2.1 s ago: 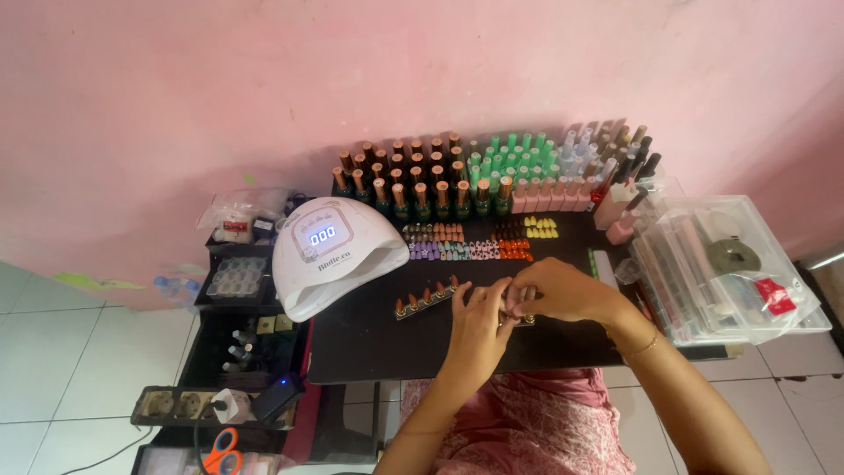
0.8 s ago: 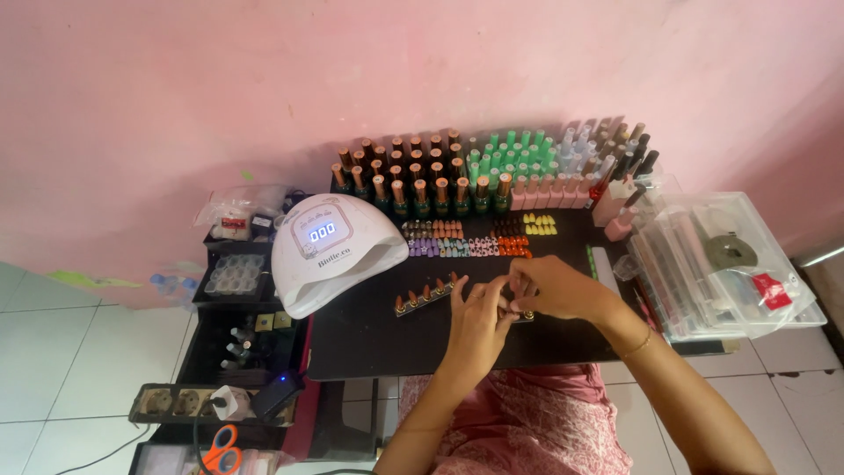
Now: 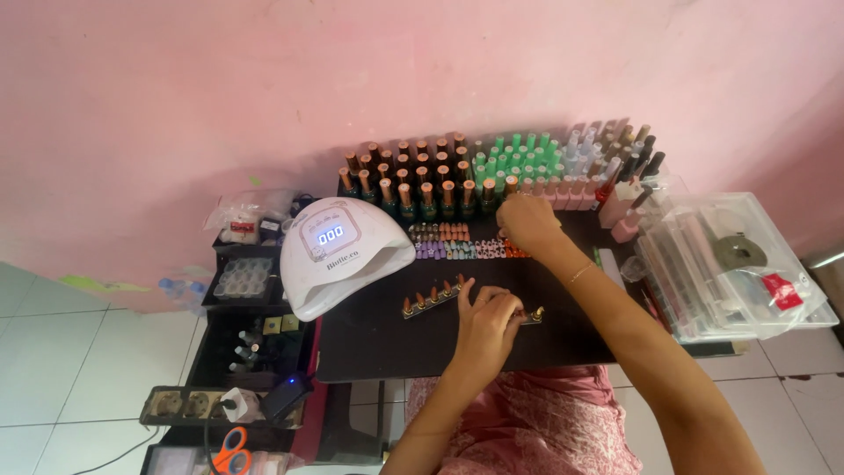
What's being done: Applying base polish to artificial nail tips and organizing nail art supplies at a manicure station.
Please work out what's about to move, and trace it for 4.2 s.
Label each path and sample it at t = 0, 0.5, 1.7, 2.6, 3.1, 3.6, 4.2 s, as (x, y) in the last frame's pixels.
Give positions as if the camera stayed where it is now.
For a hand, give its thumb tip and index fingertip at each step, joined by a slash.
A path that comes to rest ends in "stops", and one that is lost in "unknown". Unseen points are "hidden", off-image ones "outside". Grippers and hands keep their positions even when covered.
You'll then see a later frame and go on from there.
right hand: (505, 232)/(508, 225) (498, 229)/(502, 224) (491, 234)/(490, 229) (538, 308)/(540, 309) (539, 308)/(540, 310) (539, 307)/(540, 309) (691, 320)/(726, 307)

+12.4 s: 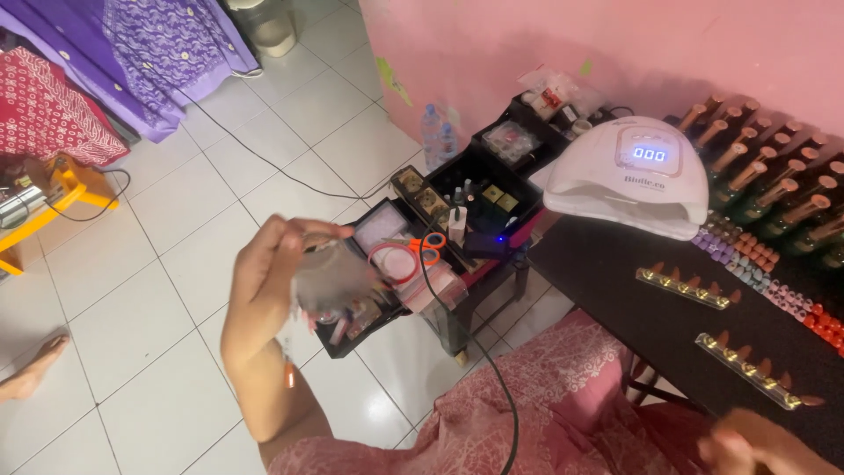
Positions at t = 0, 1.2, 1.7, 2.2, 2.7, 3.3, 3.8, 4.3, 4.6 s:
round white wheel of gold nail decorations: hidden (300, 285) hidden hidden hidden (313, 296) (540, 331) (617, 362) (624, 368)
nail swatch sticks on metal rings: (330, 284) (598, 352) (617, 405) (630, 416) (634, 417) (645, 423) (640, 438) (631, 450) (634, 454)
left hand: (297, 230)/(314, 256) (603, 342)/(591, 350) (327, 243)/(313, 240) (342, 261)/(315, 251) (344, 258)/(317, 261) (330, 315)/(308, 275) (528, 343)/(538, 299) (582, 365)/(621, 332) (584, 367)/(627, 339)
right hand: (703, 403)/(681, 433) (614, 331)/(585, 325) (657, 383)/(628, 378) (693, 389)/(652, 373) (698, 390)/(657, 369) (709, 394)/(668, 373) (646, 395)/(625, 386) (610, 391)/(599, 370) (612, 387)/(601, 376)

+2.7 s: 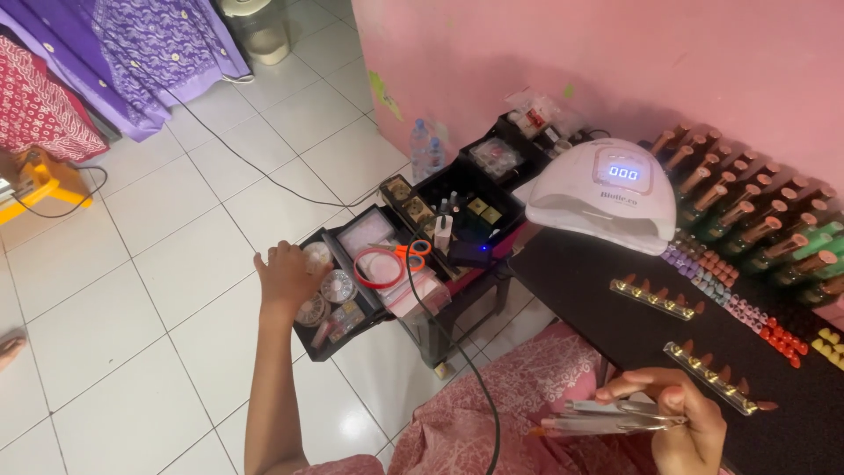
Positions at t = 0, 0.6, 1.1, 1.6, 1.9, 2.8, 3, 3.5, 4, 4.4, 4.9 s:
round white wheel of gold nail decorations: hidden (303, 292) (524, 328) (594, 359) (601, 364) (609, 371) stops
nail swatch sticks on metal rings: (609, 420) (619, 426) (614, 439) (606, 451) (609, 454) (612, 464) stops
left hand: (331, 263)/(303, 265) (317, 315)/(297, 274) (511, 346)/(521, 301) (561, 366)/(598, 333) (564, 369)/(604, 340) (573, 376)/(611, 343) stops
right hand: (667, 393)/(630, 374) (677, 397)/(640, 378) (620, 397)/(601, 390) (587, 393)/(577, 374) (589, 389)/(578, 379) (593, 392)/(581, 383) (591, 394)/(580, 385) (591, 392)/(578, 381) (593, 392)/(579, 381) (594, 391)/(577, 378) (592, 391)/(580, 390)

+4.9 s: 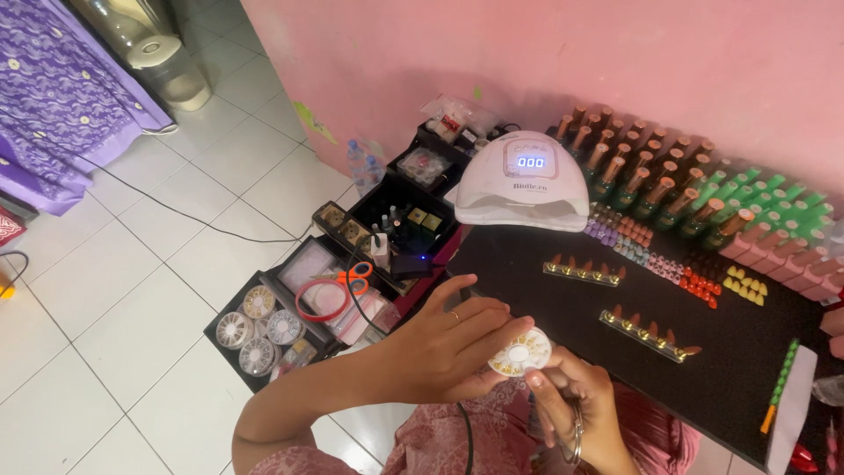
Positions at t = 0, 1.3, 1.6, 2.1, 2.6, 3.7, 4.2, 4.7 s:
round white wheel of gold nail decorations: (520, 352) (516, 348) (517, 348) (519, 349) (521, 346) (724, 395) (718, 404) (709, 402)
nail swatch sticks on metal rings: (557, 437) (557, 435) (559, 436) (564, 435) (576, 435) outside outside outside
right hand: (528, 373)/(519, 374) (527, 370)/(513, 366) (528, 370)/(515, 369) (530, 371)/(520, 363) (534, 369)/(525, 368) (723, 416)/(711, 431) (718, 423)/(698, 435) (693, 432)/(673, 441)

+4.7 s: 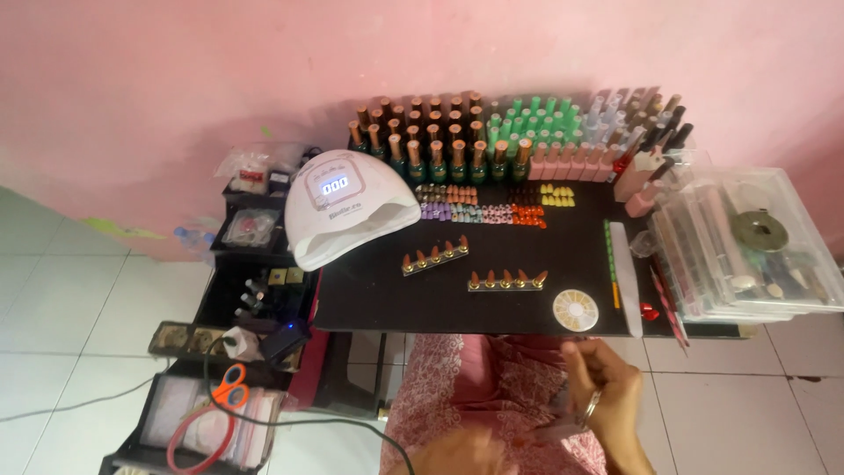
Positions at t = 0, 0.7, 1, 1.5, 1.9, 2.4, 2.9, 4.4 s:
nail swatch sticks on metal rings: (570, 422) (477, 411) (449, 414) outside outside outside outside outside
left hand: (522, 465)/outside (495, 431)/(492, 397) (459, 437)/(470, 413) outside/(391, 440) outside outside outside (167, 468)/outside
right hand: (568, 351)/(561, 366) (456, 368)/(460, 376) (442, 385)/(447, 387) (430, 416)/(410, 387) (447, 376)/(432, 359) (460, 371)/(451, 360) (458, 369)/(449, 360) (469, 364)/(462, 356)

